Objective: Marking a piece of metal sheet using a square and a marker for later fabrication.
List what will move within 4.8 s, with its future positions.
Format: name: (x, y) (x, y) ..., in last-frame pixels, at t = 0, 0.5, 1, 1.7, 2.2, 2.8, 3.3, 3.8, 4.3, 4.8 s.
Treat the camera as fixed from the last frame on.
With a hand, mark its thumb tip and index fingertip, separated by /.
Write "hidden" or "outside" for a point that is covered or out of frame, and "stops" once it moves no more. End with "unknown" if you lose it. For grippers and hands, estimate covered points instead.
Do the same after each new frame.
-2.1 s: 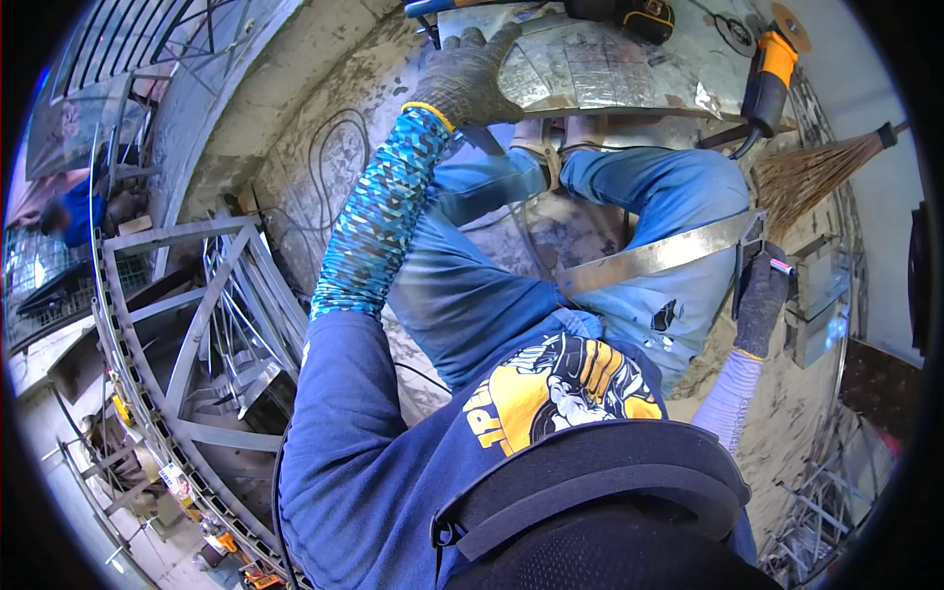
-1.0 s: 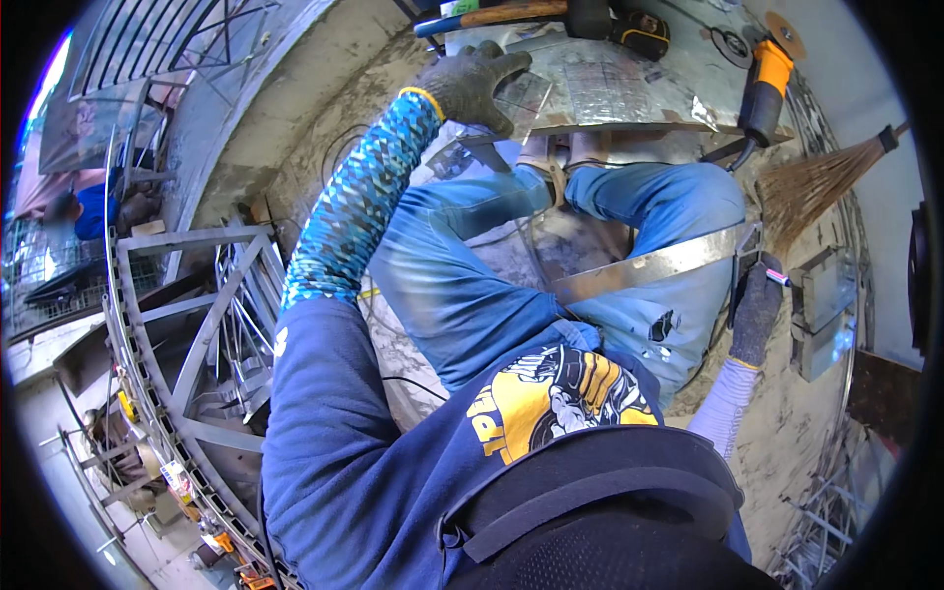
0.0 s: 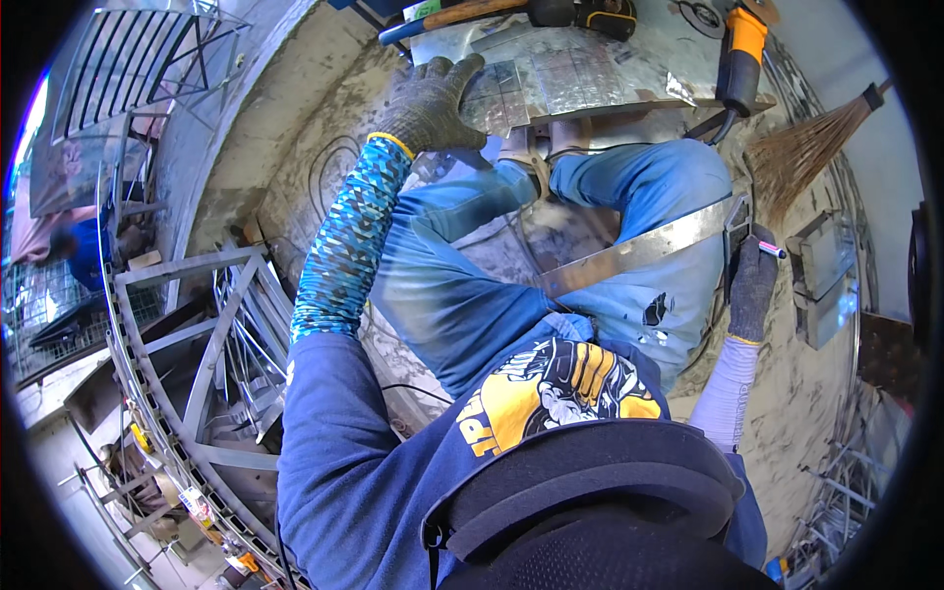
steel try square: (667, 240) (665, 243) (689, 261) (702, 258) (693, 242) (676, 239) stops
white marker pen: (770, 248) (771, 250) (799, 260) (810, 253) (802, 241) (741, 265) (713, 261) stops
small galvanized sheet piece: (493, 97) (477, 94) (503, 91) (691, 231) (696, 242) stops
left hand: (480, 141)/(479, 62) (467, 134)/(444, 51) (467, 80)/(477, 76) (660, 177)/(657, 180) (655, 253)/(644, 246) (654, 243)/(655, 230) stops
right hand: (750, 238)/(748, 226) (751, 238)/(749, 227) (778, 253)/(773, 246) (788, 246)/(784, 239) (779, 232)/(779, 231) (724, 234)/(740, 214) (692, 241)/(710, 218) (691, 239)/(710, 217) unknown

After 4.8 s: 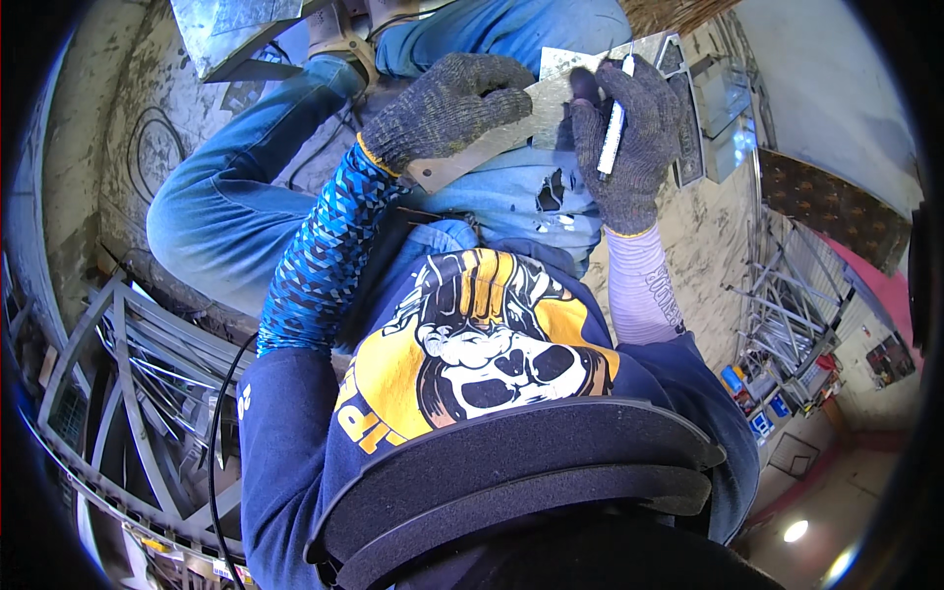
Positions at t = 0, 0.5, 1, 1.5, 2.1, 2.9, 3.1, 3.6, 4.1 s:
white marker pen: (614, 127) (612, 124) (616, 127) (673, 142) (711, 139) (626, 66) (620, 63) (618, 53) (662, 37)
right hand: (580, 100)/(608, 75) (577, 100)/(604, 75) (583, 102)/(607, 74) (653, 95)/(654, 78) (672, 95)/(683, 73) (576, 80)/(576, 61) (571, 69)/(575, 77) (565, 69)/(573, 62) (617, 37)/(614, 40)

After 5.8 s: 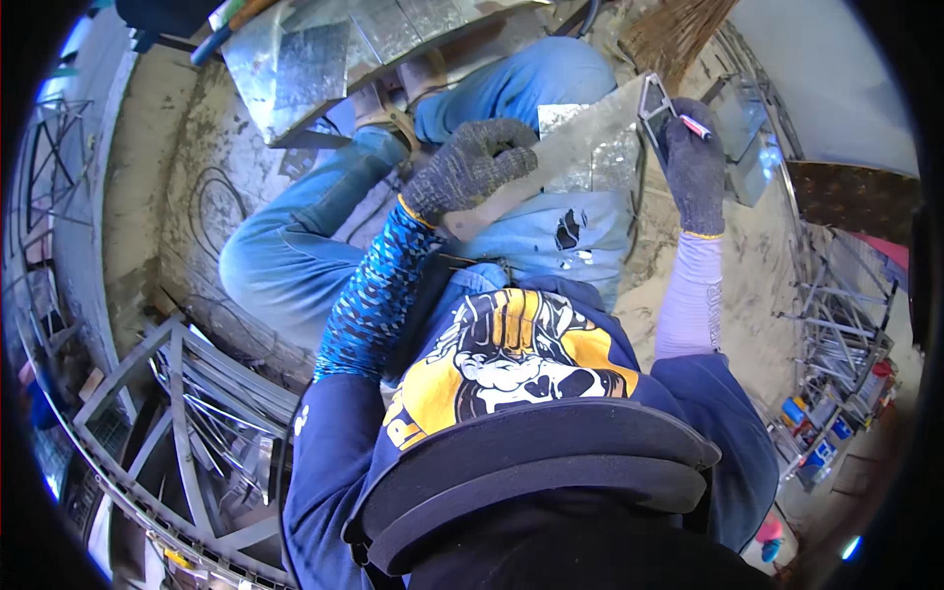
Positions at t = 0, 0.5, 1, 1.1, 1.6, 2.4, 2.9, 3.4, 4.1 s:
steel try square: (578, 140) (614, 177) (600, 168) (597, 164) (588, 152) (582, 144) (581, 142) (566, 146) (565, 145)
white marker pen: (693, 125) (731, 174) (725, 159) (725, 157) (711, 147) (703, 117) (703, 131) (612, 166) (610, 164)
small galvanized sheet piece: (586, 147) (569, 144) (569, 138) (574, 137) (579, 142) (589, 146) (590, 146) (581, 144) (580, 143)
left hand: (528, 160)/(532, 149) (526, 113)/(527, 111) (507, 172)/(510, 167) (513, 170)/(515, 166) (526, 189)/(521, 164) (538, 174)/(543, 150) (540, 167)/(544, 147) (541, 165)/(543, 144) (538, 163)/(542, 140)
right hand: (678, 114)/(678, 109) (709, 166)/(710, 152) (697, 151)/(697, 139) (695, 147)/(695, 137) (682, 138)/(679, 132) (664, 103)/(670, 104) (674, 110)/(678, 102) (596, 139)/(601, 115) (591, 137)/(596, 117)

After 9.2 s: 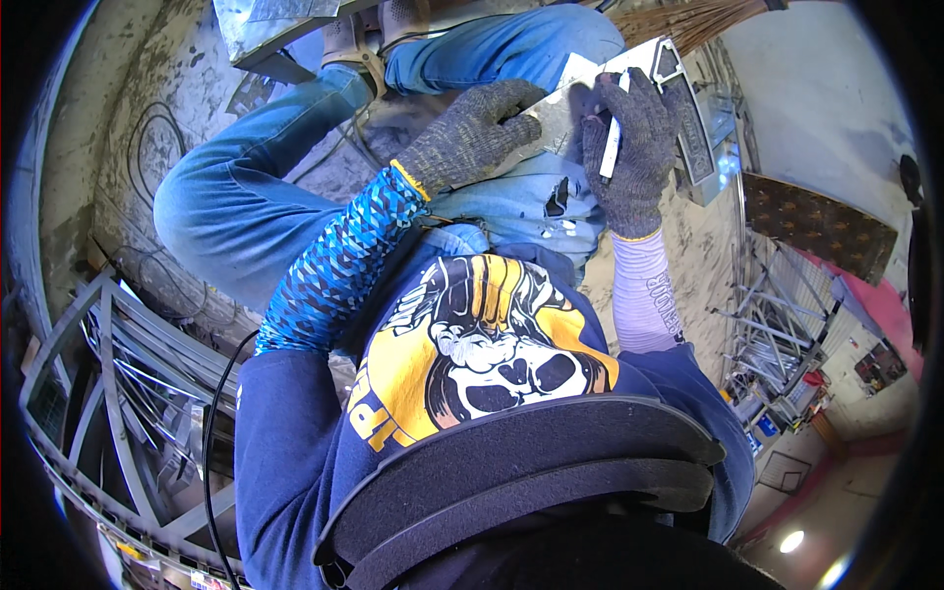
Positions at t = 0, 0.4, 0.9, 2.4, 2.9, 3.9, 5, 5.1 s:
white marker pen: (612, 137) (613, 137) (612, 136) (612, 135) (612, 133) (612, 49) (657, 32) (667, 31)
right hand: (594, 115)/(604, 85) (593, 116)/(602, 85) (594, 112)/(601, 83) (592, 113)/(603, 82) (590, 113)/(599, 81) (571, 61)/(584, 59) (613, 40)/(621, 42) (623, 36)/(631, 43)

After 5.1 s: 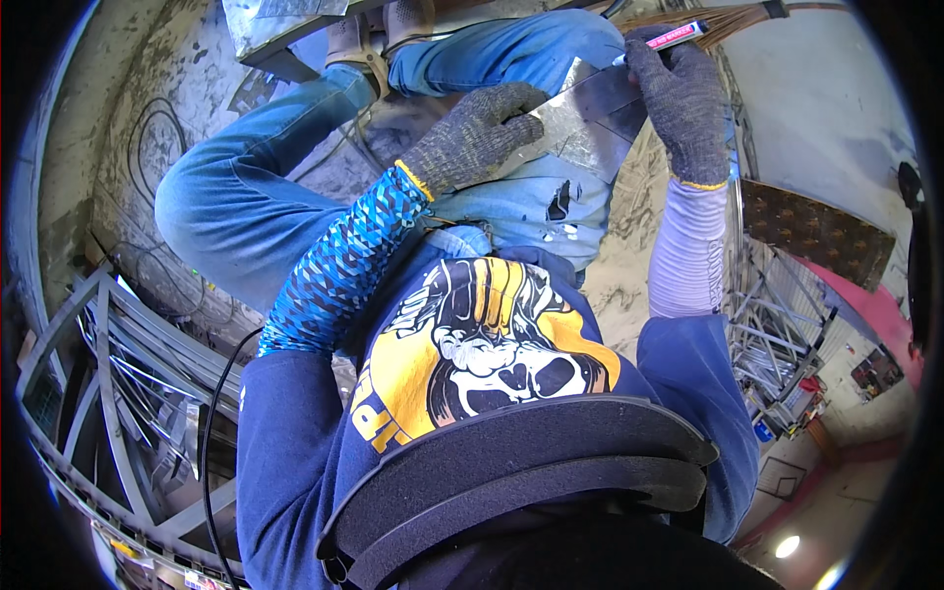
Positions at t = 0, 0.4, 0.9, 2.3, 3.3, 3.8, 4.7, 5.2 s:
steel try square: (575, 108) (587, 106) (576, 102) (746, 147) (748, 68) (721, 60) (728, 49) (725, 43)
white marker pen: (670, 38) (736, 89) (701, 114) (679, 94) outside outside outside outside
small galvanized sheet piece: (592, 119) (600, 120) (583, 116) outside outside outside outside outside
left hand: (539, 124)/(541, 105) (549, 124)/(549, 111) (498, 100)/(507, 75) outside outside outside outside outside
right hand: (626, 43)/(633, 49) (706, 68)/(706, 51) (666, 102)/(668, 91) (698, 107)/(690, 107) outside outside outside outside

